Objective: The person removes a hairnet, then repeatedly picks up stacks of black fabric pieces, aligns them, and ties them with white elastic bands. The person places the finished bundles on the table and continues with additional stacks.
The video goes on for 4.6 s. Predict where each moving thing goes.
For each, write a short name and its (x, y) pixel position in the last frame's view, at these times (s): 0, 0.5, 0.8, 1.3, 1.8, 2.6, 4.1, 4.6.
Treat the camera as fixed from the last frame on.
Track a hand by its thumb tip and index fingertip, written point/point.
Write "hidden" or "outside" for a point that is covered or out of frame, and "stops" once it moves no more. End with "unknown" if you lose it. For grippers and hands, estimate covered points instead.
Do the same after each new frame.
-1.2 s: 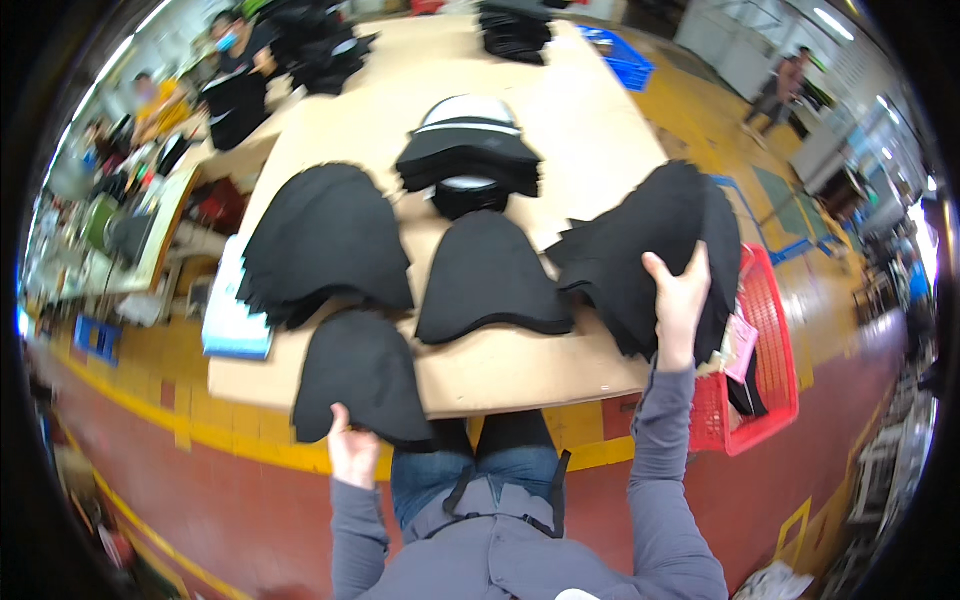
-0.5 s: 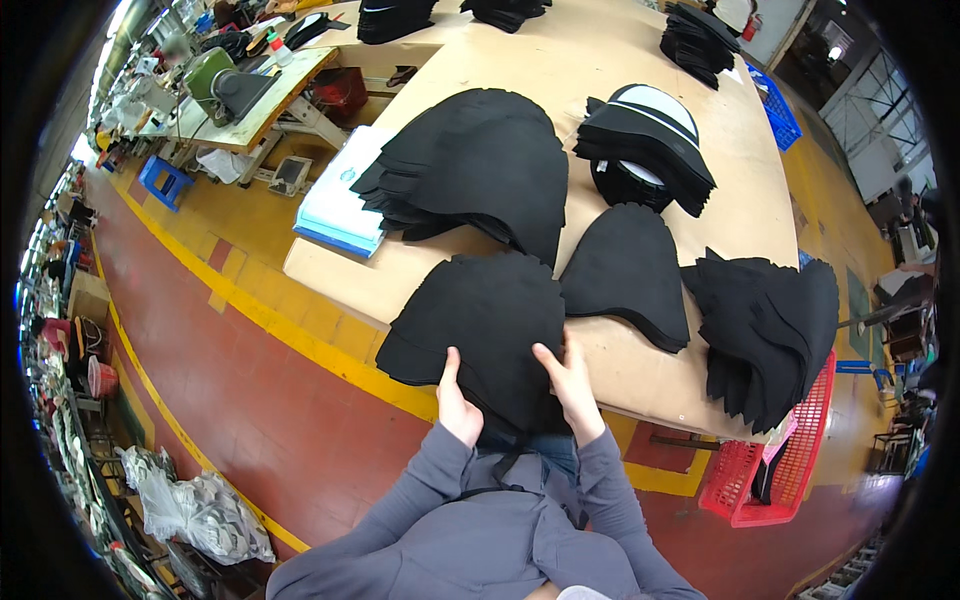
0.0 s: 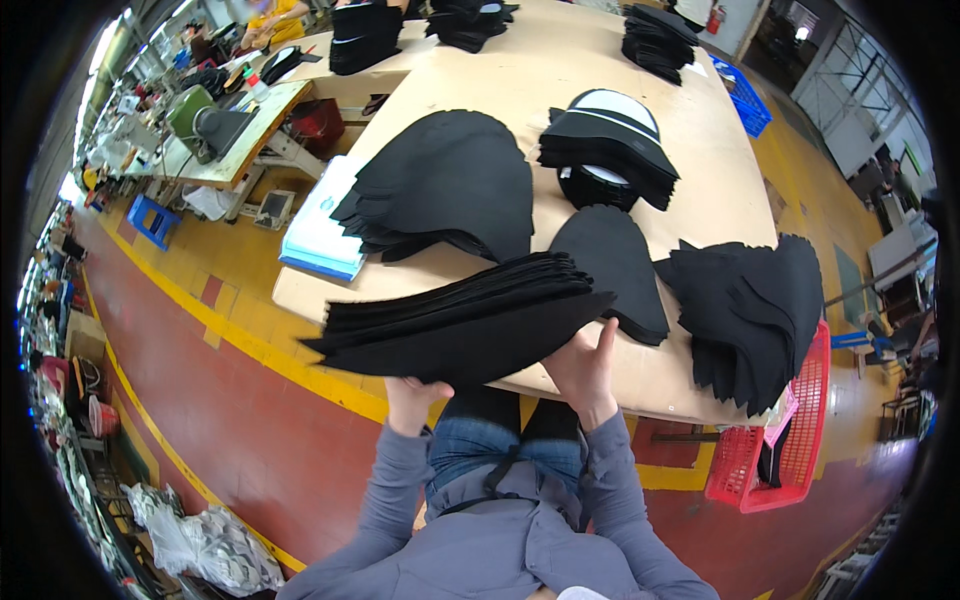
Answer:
stack of black fabric pieces: (458, 322) (539, 329) (540, 331) (523, 349) (579, 336) (568, 340) (577, 348) (559, 382)
left hand: (450, 385)/(410, 334) (522, 365)/(513, 332) (529, 378)/(512, 322) (463, 384)/(465, 330) (532, 372)/(512, 307) (531, 364)/(505, 296) (510, 380)/(516, 334) (521, 376)/(519, 345)
right hand: (612, 318)/(543, 300) (708, 378)/(730, 347) (579, 366)/(614, 302) (553, 382)/(598, 341) (598, 382)/(647, 318) (579, 391)/(627, 329) (610, 387)/(640, 350) (593, 393)/(623, 352)

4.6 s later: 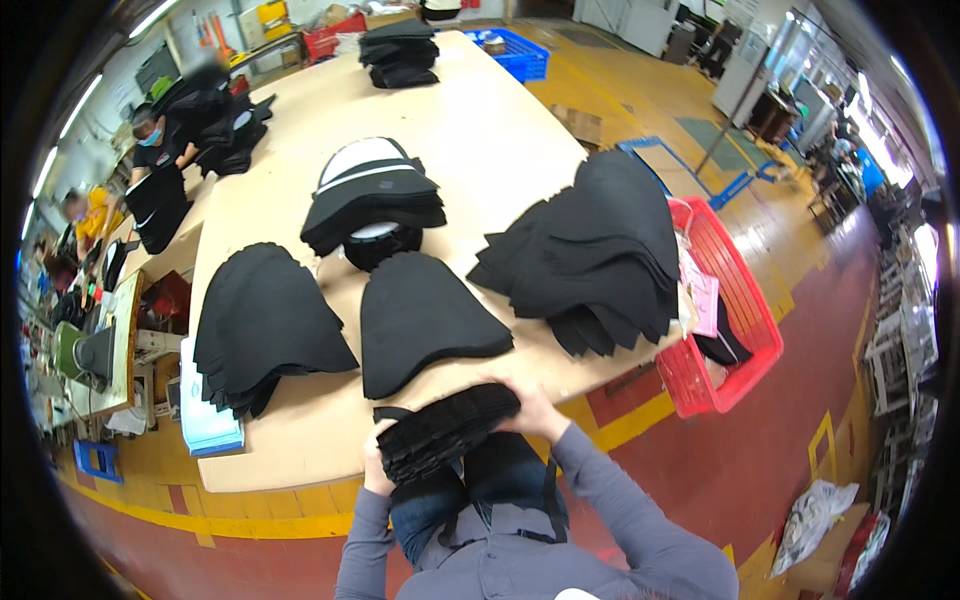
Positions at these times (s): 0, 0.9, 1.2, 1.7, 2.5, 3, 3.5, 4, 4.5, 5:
stack of black fabric pieces: (447, 430) (419, 397) (419, 397) (397, 408) (404, 417) (416, 420) (419, 418) (415, 417) (403, 417) (398, 418)
left hand: (416, 442)/(399, 417) (447, 498)/(427, 440) (447, 484)/(421, 436) (427, 479)/(418, 450) (443, 497)/(421, 460) (456, 497)/(428, 467) (454, 502)/(428, 466) (429, 485)/(425, 462) (418, 475)/(413, 455) (420, 476)/(410, 455)
right hand: (481, 424)/(485, 373) (432, 380)/(438, 341) (460, 389)/(464, 362) (435, 430)/(446, 405) (431, 423)/(438, 387) (432, 421)/(444, 377) (445, 423)/(445, 388) (431, 413)/(444, 375) (434, 407)/(426, 388) (424, 417)/(407, 396)

